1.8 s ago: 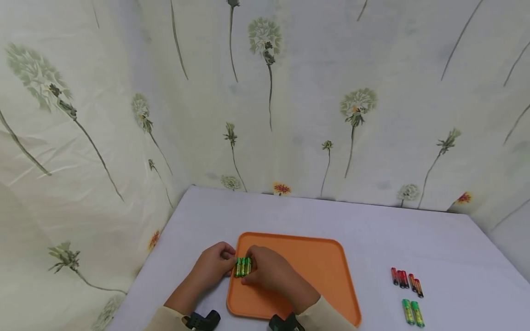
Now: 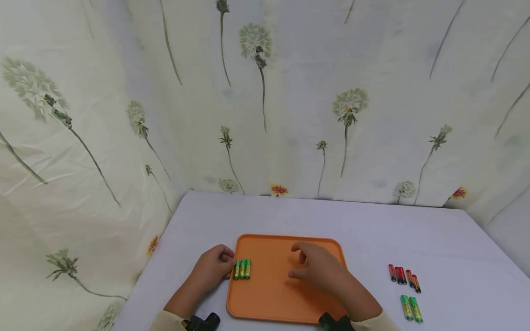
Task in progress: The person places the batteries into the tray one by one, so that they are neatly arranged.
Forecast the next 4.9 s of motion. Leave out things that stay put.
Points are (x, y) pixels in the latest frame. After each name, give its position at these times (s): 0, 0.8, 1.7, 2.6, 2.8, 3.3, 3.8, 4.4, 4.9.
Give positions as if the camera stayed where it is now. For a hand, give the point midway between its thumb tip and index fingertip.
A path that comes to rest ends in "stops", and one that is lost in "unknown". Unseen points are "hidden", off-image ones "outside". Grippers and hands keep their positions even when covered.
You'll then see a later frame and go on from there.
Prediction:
green AA battery: (416, 309) (416, 309) (416, 309) (416, 308) (416, 307) (420, 297) (403, 275) (373, 259) (351, 249)
right hand: (297, 259) (361, 267) (408, 293) (412, 305) (412, 306) (415, 295) (400, 273) (373, 258) (352, 250)

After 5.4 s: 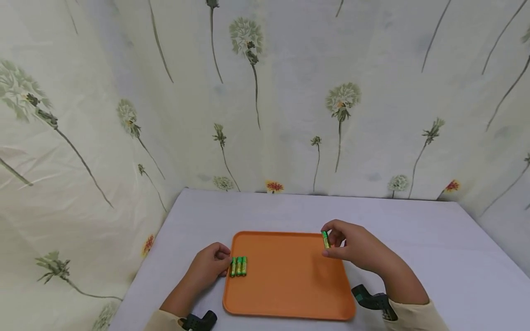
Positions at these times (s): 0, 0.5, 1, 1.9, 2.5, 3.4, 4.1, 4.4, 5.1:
green AA battery: (326, 240) (307, 240) (286, 243) (263, 247) (251, 255) (248, 262) stops
right hand: (329, 240) (311, 241) (291, 243) (270, 248) (258, 257) (255, 264) (259, 256) (277, 247) (323, 241)

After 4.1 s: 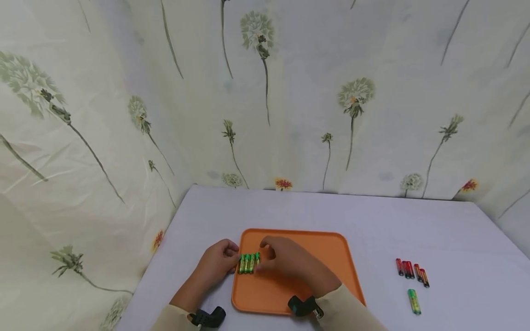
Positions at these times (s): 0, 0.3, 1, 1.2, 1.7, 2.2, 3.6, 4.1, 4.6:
right hand: (268, 254) (286, 246) (333, 240) (346, 242) (378, 248) (409, 259) (414, 294) (417, 297) (413, 289)

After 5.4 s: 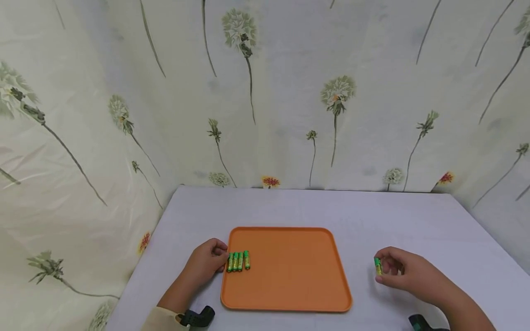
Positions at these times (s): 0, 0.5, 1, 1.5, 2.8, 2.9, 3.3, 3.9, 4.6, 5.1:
green AA battery: (378, 267) (356, 252) (339, 246) (324, 240) (280, 241) (277, 241) (258, 247) (251, 256) stops
right hand: (380, 266) (359, 252) (344, 246) (330, 241) (287, 242) (285, 242) (266, 249) (259, 257) stops

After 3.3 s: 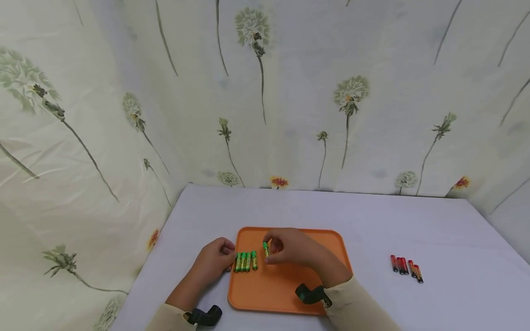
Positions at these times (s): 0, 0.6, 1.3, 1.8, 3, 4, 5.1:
green AA battery: (267, 248) (259, 257) (258, 260) stops
right hand: (275, 250) (267, 258) (266, 261) (266, 261) (271, 256) (314, 247) (398, 256)

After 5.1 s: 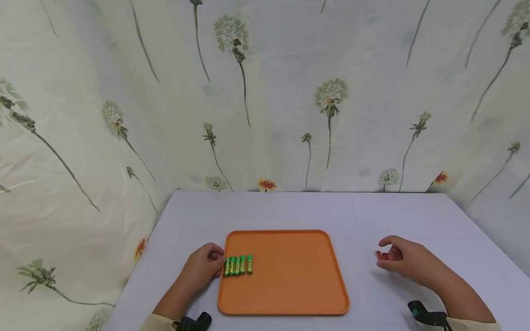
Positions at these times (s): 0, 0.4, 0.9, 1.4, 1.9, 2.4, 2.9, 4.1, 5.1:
red and black battery: (402, 267) (402, 267) (402, 267) (402, 265) (403, 266) (404, 263) (396, 255) (347, 241) (298, 236)
right hand: (382, 252) (397, 260) (397, 262) (399, 261) (401, 262) (402, 258) (394, 252) (350, 240) (304, 236)

